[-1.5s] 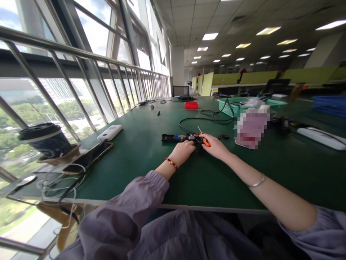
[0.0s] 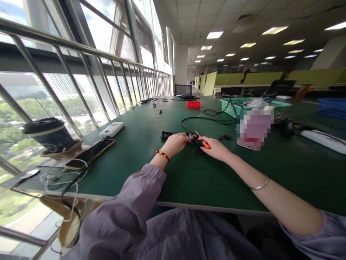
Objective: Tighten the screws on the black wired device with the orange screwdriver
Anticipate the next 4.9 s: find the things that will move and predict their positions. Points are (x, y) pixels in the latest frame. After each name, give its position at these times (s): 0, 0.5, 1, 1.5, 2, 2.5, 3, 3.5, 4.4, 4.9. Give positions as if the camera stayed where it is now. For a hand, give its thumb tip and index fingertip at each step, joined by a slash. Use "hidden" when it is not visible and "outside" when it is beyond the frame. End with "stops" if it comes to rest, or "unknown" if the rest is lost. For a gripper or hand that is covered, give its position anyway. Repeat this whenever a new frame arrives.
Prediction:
orange screwdriver: (204, 142) (204, 143) (202, 145) (202, 145) (215, 132) (213, 136) (213, 135) (213, 136) (213, 135) (209, 130)
left hand: (184, 142)/(191, 143) (190, 145)/(193, 146) (188, 141)/(190, 141) (189, 141)/(189, 144) (182, 144)/(181, 132) stops
right hand: (201, 148)/(198, 140) (201, 149)/(198, 141) (198, 150)/(196, 144) (198, 149)/(196, 143) (214, 129)/(213, 131) (212, 132)/(213, 136) (215, 127)/(212, 136) (210, 130)/(210, 133) (209, 132)/(211, 128) (207, 135)/(214, 122)

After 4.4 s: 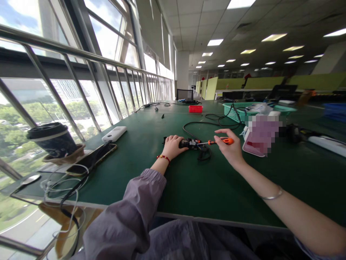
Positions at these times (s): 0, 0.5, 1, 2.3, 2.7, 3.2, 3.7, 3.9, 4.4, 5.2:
orange screwdriver: (218, 142) (214, 136) (218, 142) (217, 137) (215, 133) (218, 142) (218, 141) (217, 143) (217, 138) (203, 155)
black wired device: (183, 143) (183, 143) (183, 143) (183, 143) (183, 143) (183, 143) (182, 143) (183, 142) (184, 143) (160, 141)
left hand: (188, 149)/(184, 140) (188, 148)/(184, 140) (188, 148)/(185, 140) (186, 148)/(184, 139) (187, 148)/(185, 140) (187, 148)/(185, 140) (187, 148)/(185, 140) (187, 148)/(185, 139) (187, 148)/(185, 140) (166, 143)/(160, 144)
right hand: (215, 138)/(216, 134) (212, 141)/(219, 127) (212, 139)/(217, 129) (214, 138)/(217, 130) (212, 139)/(220, 126) (213, 137)/(217, 132) (213, 138)/(216, 132) (212, 137)/(215, 134) (213, 139)/(217, 130) (201, 160)/(195, 158)

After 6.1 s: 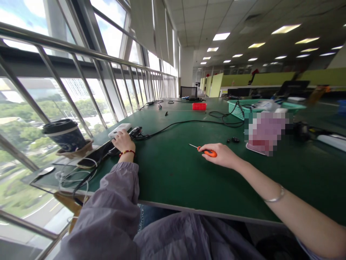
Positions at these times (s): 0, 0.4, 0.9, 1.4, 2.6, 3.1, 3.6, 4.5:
orange screwdriver: (206, 151) (208, 146) (215, 136) (208, 145) (209, 143) (213, 142) (215, 143) (210, 147)
black wired device: (128, 136) (136, 130) (194, 137) (186, 136) (188, 136) (187, 137) stops
left hand: (126, 138)/(125, 132) (136, 132)/(135, 127) (194, 144)/(194, 134) (181, 141)/(183, 132) (179, 142)/(181, 145) (180, 143)/(183, 146) (179, 144)/(183, 145) (186, 137)/(188, 137)
right hand: (204, 156)/(199, 153) (206, 149)/(203, 146) (213, 141)/(210, 132) (207, 151)/(204, 144) (208, 148)/(204, 141) (211, 143)/(207, 143) (213, 143)/(208, 145) (208, 150)/(204, 149)

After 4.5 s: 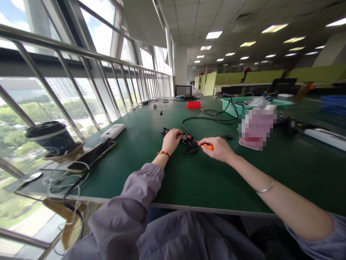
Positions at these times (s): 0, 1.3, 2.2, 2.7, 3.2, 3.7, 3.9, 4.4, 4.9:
orange screwdriver: (204, 144) (203, 146) (208, 133) (207, 139) (206, 140) (207, 140) (208, 141) (208, 138) (210, 137)
left hand: (181, 136)/(183, 136) (186, 138)/(189, 139) (183, 141)/(186, 137) (182, 141)/(182, 133) (182, 141)/(182, 133) (183, 141)/(182, 133) (183, 141)/(182, 133) (185, 141)/(184, 133) (186, 144)/(183, 131)
right hand: (203, 147)/(199, 147) (201, 149)/(197, 148) (207, 138)/(206, 133) (205, 140)/(204, 140) (204, 142)/(203, 141) (204, 142)/(204, 141) (204, 141)/(205, 141) (205, 138)/(206, 138) (207, 136)/(208, 129)

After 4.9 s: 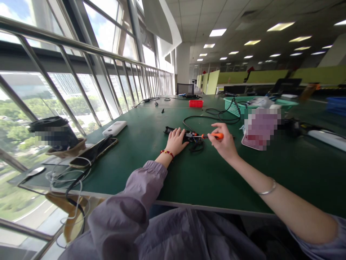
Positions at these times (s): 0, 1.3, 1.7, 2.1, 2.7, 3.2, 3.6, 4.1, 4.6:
right hand: (209, 135)/(211, 129) (208, 134)/(210, 127) (207, 136)/(213, 123) (208, 136)/(214, 121) (205, 135)/(208, 132) (206, 135)/(210, 125) (205, 136)/(213, 122) (205, 136)/(209, 131) (207, 135)/(211, 126)

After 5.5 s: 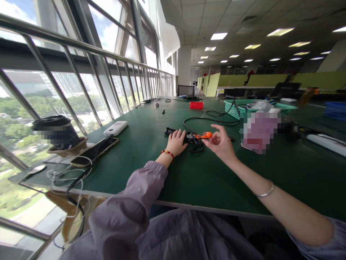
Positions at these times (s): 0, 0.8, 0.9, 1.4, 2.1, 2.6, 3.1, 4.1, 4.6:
orange screwdriver: (203, 136) (212, 140) (206, 138) (198, 150) (206, 135) (210, 131) (216, 131) stops
right hand: (203, 140)/(210, 126) (205, 139)/(208, 130) (205, 140)/(215, 121) (197, 155)/(198, 154) (208, 136)/(206, 133) (213, 132)/(213, 129) (217, 130)/(217, 129) stops

